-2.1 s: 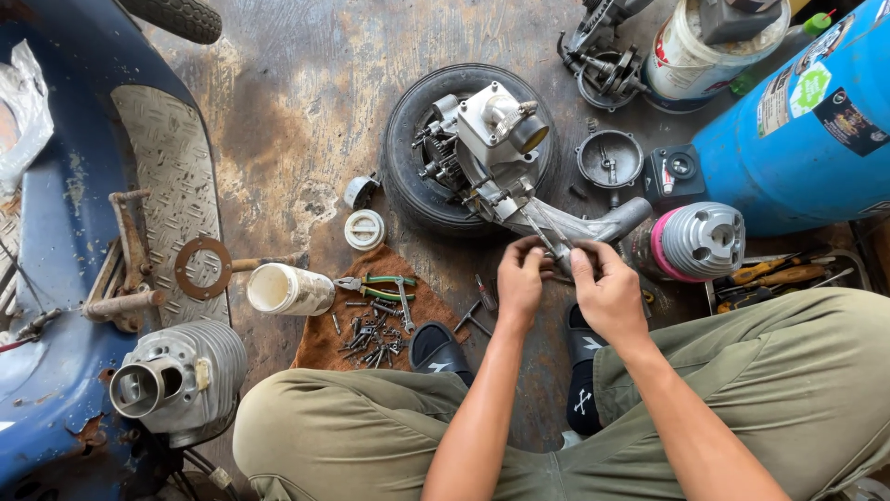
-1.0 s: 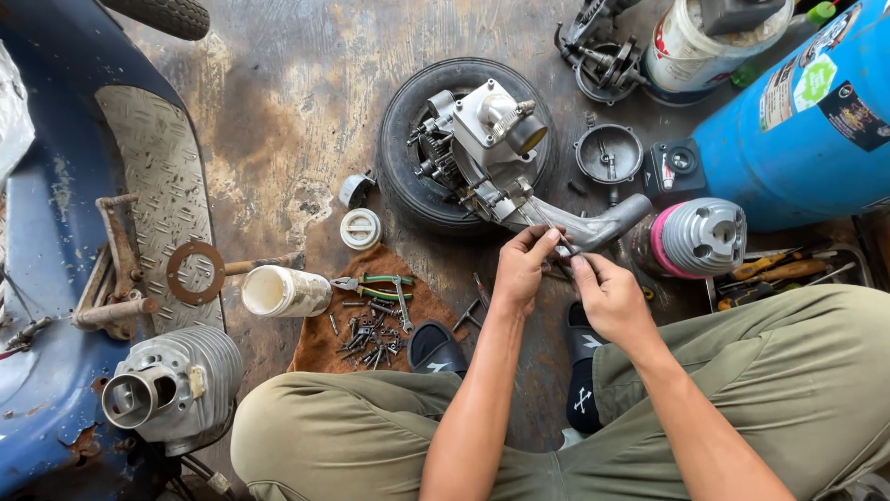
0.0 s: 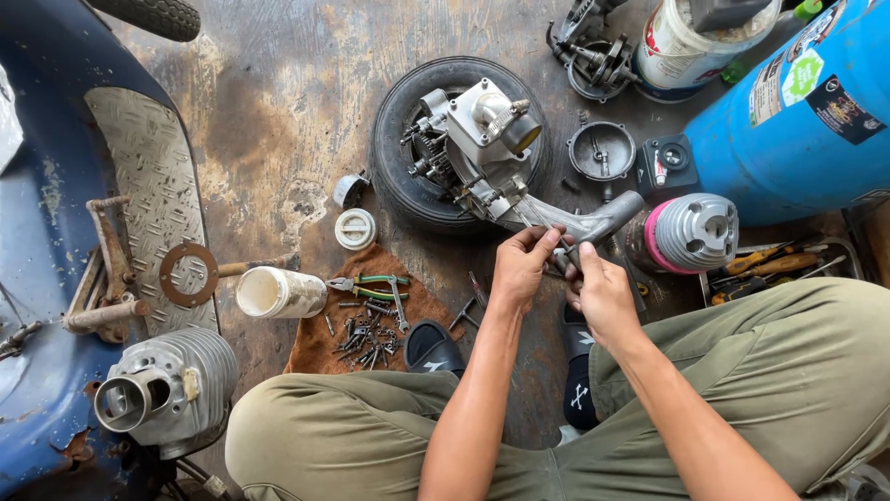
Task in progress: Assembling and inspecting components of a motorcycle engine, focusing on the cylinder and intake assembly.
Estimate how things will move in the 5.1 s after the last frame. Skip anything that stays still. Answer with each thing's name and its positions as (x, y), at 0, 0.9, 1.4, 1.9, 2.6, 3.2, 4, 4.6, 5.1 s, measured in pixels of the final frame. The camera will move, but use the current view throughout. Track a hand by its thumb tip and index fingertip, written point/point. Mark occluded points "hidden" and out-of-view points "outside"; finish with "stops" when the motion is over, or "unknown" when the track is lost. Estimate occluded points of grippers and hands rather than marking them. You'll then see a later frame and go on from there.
dark metal socket sleeve: (576, 259) (569, 259) (575, 262) (580, 267) (578, 265) (576, 266) (582, 268) (585, 268) (601, 263)
right hand: (588, 242)/(564, 276) (561, 257)/(563, 263) (563, 263)/(572, 264) (568, 270)/(570, 270) (577, 271)/(573, 269) (578, 268)/(574, 267) (574, 274)/(583, 266) (575, 273)/(582, 258) (601, 271)/(590, 247)

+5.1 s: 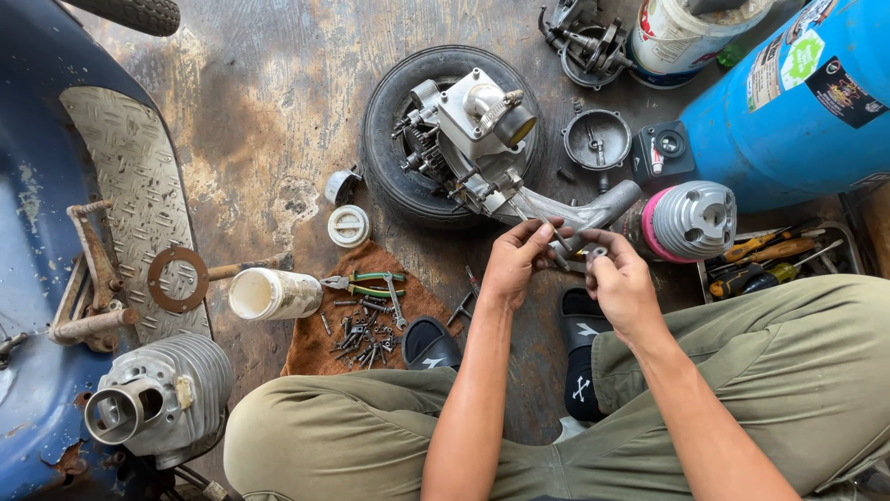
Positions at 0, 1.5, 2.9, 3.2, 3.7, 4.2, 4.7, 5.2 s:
silver engine crankcase with intake and swing arm: (485, 147) (487, 153) (470, 157) (465, 154) (464, 153) (468, 156) stops
dark metal socket sleeve: (594, 255) (564, 252) (617, 237) (586, 258) (565, 262) (550, 250) (550, 244) (555, 243)
left hand: (552, 224)/(557, 221) (553, 208)/(547, 214) (498, 210)/(508, 208) (506, 213)/(512, 208) (514, 210)/(517, 214) (522, 211)/(522, 219) (504, 209)/(485, 187) (511, 209)/(489, 184)
right hand: (593, 263)/(583, 238) (560, 244)/(556, 251) (611, 247)/(614, 219) (570, 262)/(583, 231) (555, 269)/(559, 245) (546, 246)/(541, 253) (553, 242)/(546, 253) (556, 239)/(547, 247)

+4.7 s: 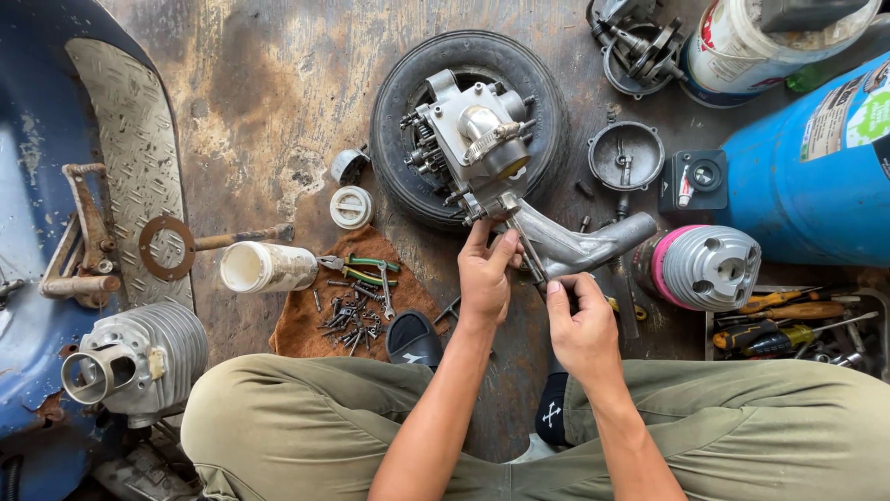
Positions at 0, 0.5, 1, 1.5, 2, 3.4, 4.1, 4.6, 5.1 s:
silver engine crankcase with intake and swing arm: (487, 170) (490, 172) (493, 175) (497, 172) (502, 175) (508, 169) (506, 155) stops
dark metal socket sleeve: (551, 289) (555, 291) (553, 301) (542, 254) (532, 210) (526, 225) (557, 278) stops
left hand: (513, 236)/(498, 208) (519, 240)/(501, 208) (512, 233)/(480, 194) (514, 232)/(483, 196) (519, 232)/(494, 195) (525, 238)/(497, 194) (555, 226)/(545, 236) (550, 221)/(540, 233) (548, 221)/(542, 230)
right hand: (554, 289)/(545, 297) (557, 287)/(546, 292) (558, 295)/(545, 297) (573, 190)/(552, 182) (549, 156)/(538, 196) (553, 165)/(535, 198) (562, 273)/(545, 300) (555, 280)/(550, 296) (554, 277)/(564, 291)

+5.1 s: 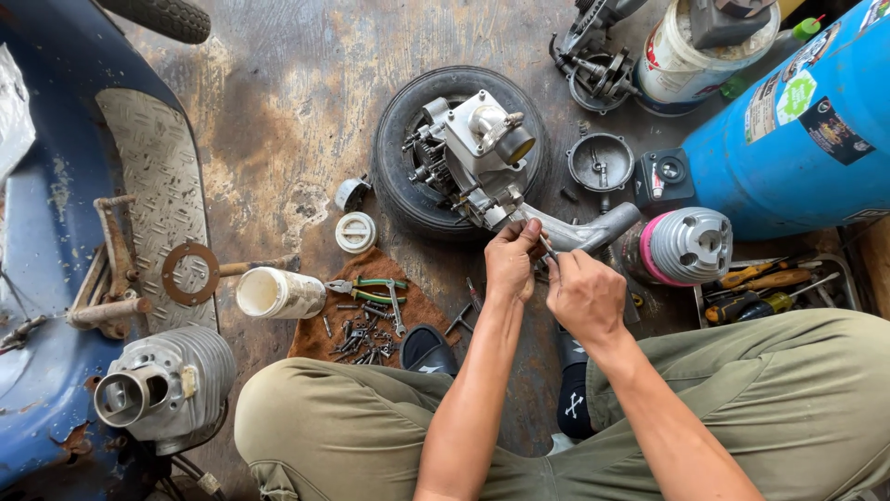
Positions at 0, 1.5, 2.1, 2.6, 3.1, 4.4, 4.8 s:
dark metal socket sleeve: (552, 260) (599, 239) (592, 266) (576, 272) (574, 269) (579, 283) (583, 289)
left hand: (534, 219)/(530, 228) (534, 211)/(545, 222) (552, 217)/(558, 215) (540, 230)/(552, 254) (553, 237)/(558, 246) (557, 237)/(561, 249) (559, 239)/(563, 252)
right hand: (551, 258)/(561, 271) (620, 223)/(591, 242) (588, 255)/(584, 265) (560, 278)/(578, 271) (574, 267)/(561, 273) (569, 261)/(566, 265) (578, 255)/(570, 269)

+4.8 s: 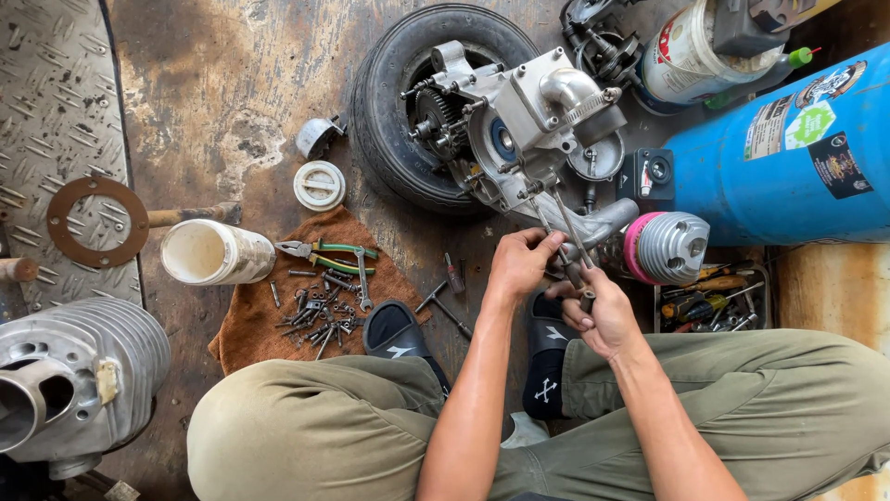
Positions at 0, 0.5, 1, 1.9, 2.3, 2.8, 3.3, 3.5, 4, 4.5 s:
silver engine crankcase with intake and swing arm: (531, 141) (531, 141) (531, 141) (541, 161) (552, 163) (551, 161) (547, 163) (551, 165) stops
dark metal socket sleeve: (584, 295) (577, 285) (579, 289) (550, 286) (547, 287) (551, 289) (554, 294) (559, 295) (558, 297) hidden
left hand: (564, 237)/(564, 250) (561, 238)/(561, 252) (560, 238)/(560, 252) (531, 243)/(518, 224) (530, 243)/(520, 224) (533, 241)/(522, 222) stops
right hand: (585, 259)/(572, 271) (575, 268)/(570, 267) (577, 266)/(562, 265) (527, 294)/(530, 277) (546, 290)/(529, 294) (532, 296)/(535, 281) (539, 297)/(536, 292) (547, 294)/(532, 289) (544, 299)/(538, 290) (499, 310)/(508, 307)

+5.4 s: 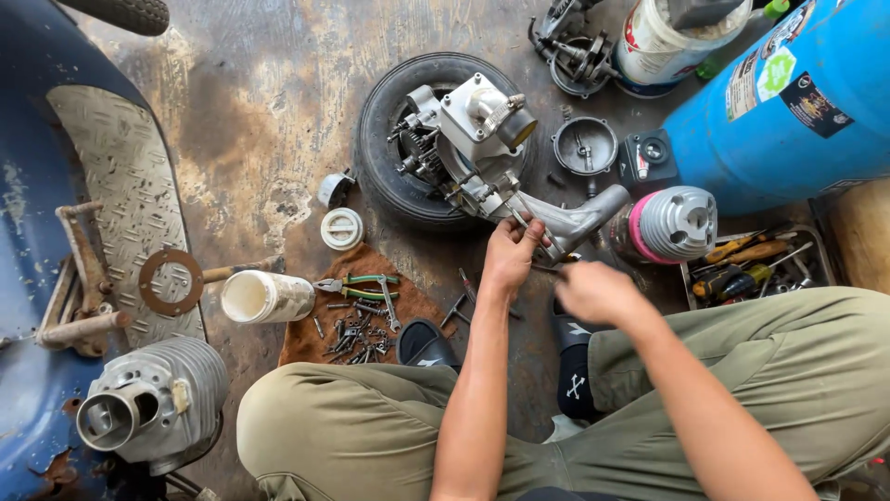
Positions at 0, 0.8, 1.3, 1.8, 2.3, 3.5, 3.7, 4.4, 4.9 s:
silver engine crankcase with intake and swing arm: (487, 153) (492, 151) (490, 151) (483, 148) (483, 146) (520, 178) (531, 177) (545, 174) (511, 177)
left hand: (540, 219)/(530, 217) (556, 220)/(558, 215) (551, 218)/(551, 223) (524, 207)/(530, 215) (520, 198)/(504, 208) (536, 153)/(521, 187) (535, 144)/(520, 182) (480, 128)/(523, 174) (530, 179)/(519, 203)
right hand: (560, 286)/(570, 295) (556, 250)/(558, 256) (560, 239)/(551, 257) (610, 207)/(588, 233) (577, 225)/(567, 239) (593, 240)/(610, 211) (601, 247)/(623, 210) (609, 251)/(641, 207) (590, 263)/(607, 219)

